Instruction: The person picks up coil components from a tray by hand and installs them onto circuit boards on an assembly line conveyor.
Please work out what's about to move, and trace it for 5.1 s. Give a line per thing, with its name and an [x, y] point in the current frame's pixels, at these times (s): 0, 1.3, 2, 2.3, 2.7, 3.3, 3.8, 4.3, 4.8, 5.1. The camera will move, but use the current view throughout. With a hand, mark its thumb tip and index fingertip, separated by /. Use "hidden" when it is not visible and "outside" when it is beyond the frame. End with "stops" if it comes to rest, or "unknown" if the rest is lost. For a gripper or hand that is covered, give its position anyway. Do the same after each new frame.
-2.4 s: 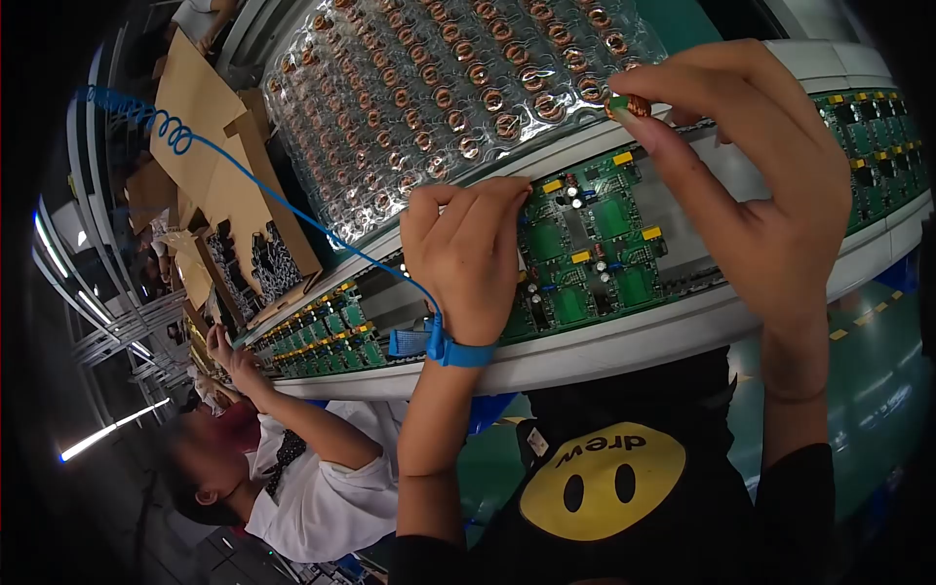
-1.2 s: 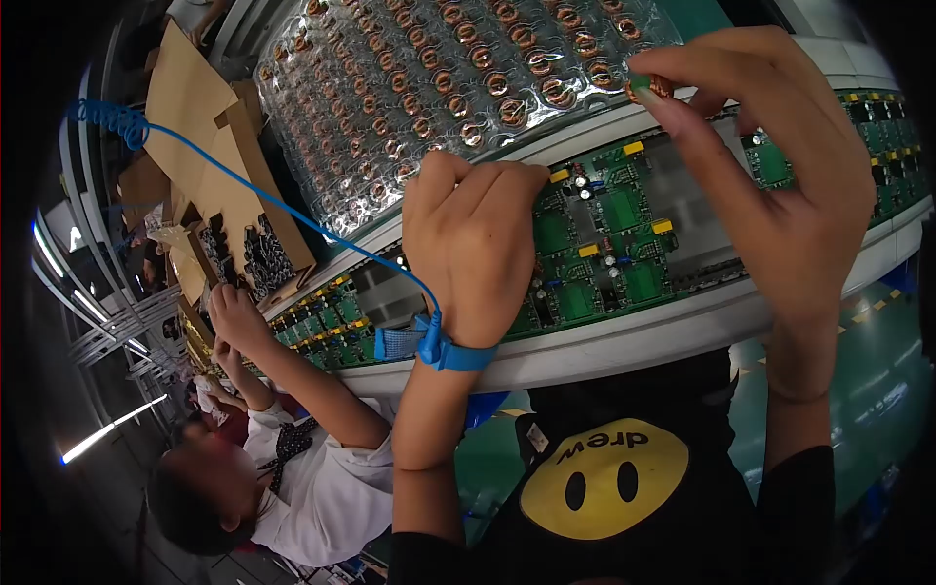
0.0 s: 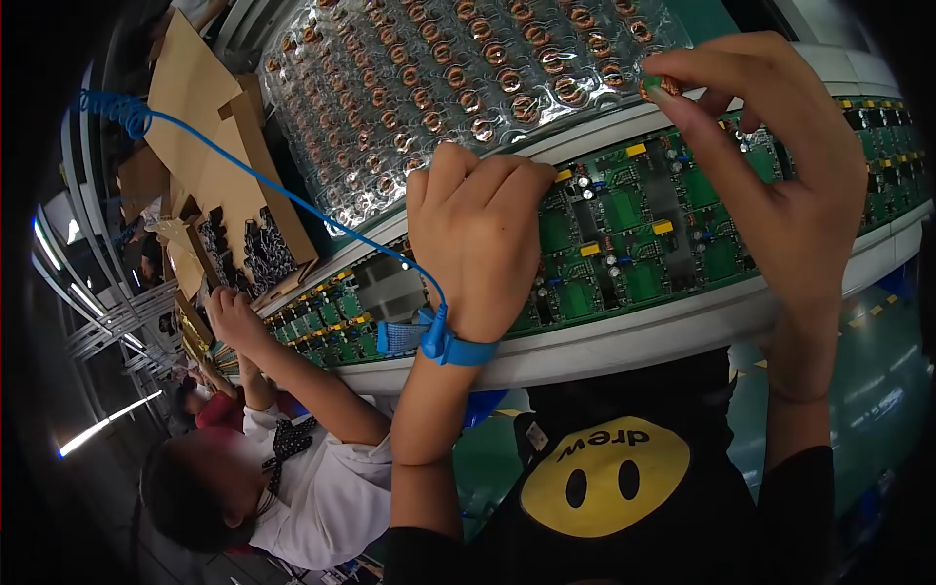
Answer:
copper wire coil with green core: [661, 88] [649, 100] [667, 116] [630, 130] [604, 165] [603, 149] [604, 147] [601, 154] stops
copper wire coil: hidden hidden hidden [397, 178] [590, 356] [588, 352] [589, 355] [596, 345] [591, 346] [588, 346]
left hand: [525, 195]/[543, 178] [297, 48]/[289, 37] [290, 51]/[268, 55] [413, 195]/[382, 182] [592, 362]/[579, 349] [589, 354]/[578, 349] [591, 358]/[577, 351] [598, 350]/[584, 341] [594, 352]/[582, 340] [590, 353]/[582, 339]
right hand: [682, 111]/[654, 71] [661, 112]/[645, 93] [686, 131]/[679, 105] [642, 144]/[635, 116] [616, 164]/[605, 150] [612, 147]/[604, 136] [612, 145]/[606, 135] [612, 152]/[605, 142] [617, 152]/[604, 142] [616, 154]/[596, 145]

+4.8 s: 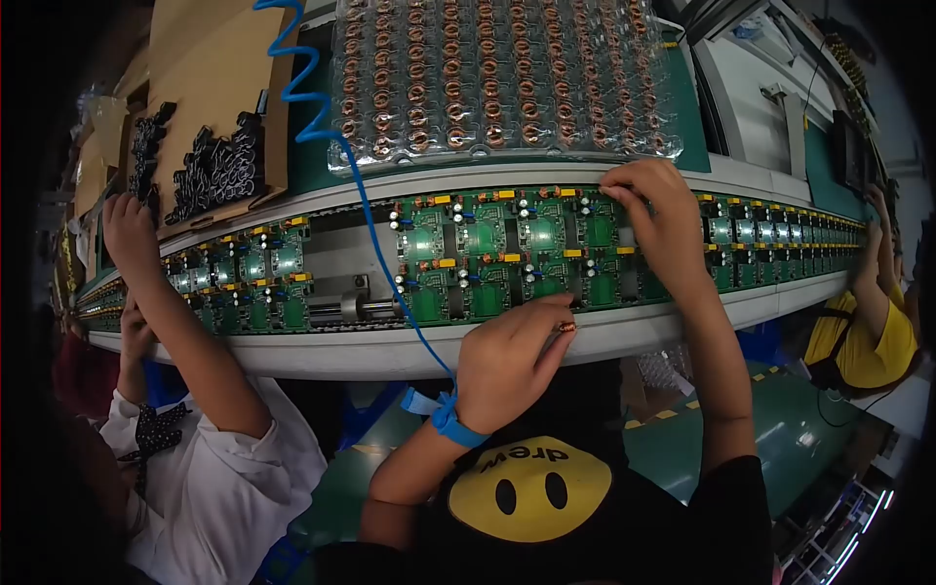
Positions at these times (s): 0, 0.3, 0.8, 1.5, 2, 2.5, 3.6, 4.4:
copper wire coil: [567, 328] [565, 327] [557, 321] [559, 316] stops
left hand: [567, 334]/[561, 321] [565, 334]/[562, 321] [556, 329]/[555, 313] [559, 325]/[554, 306] stops

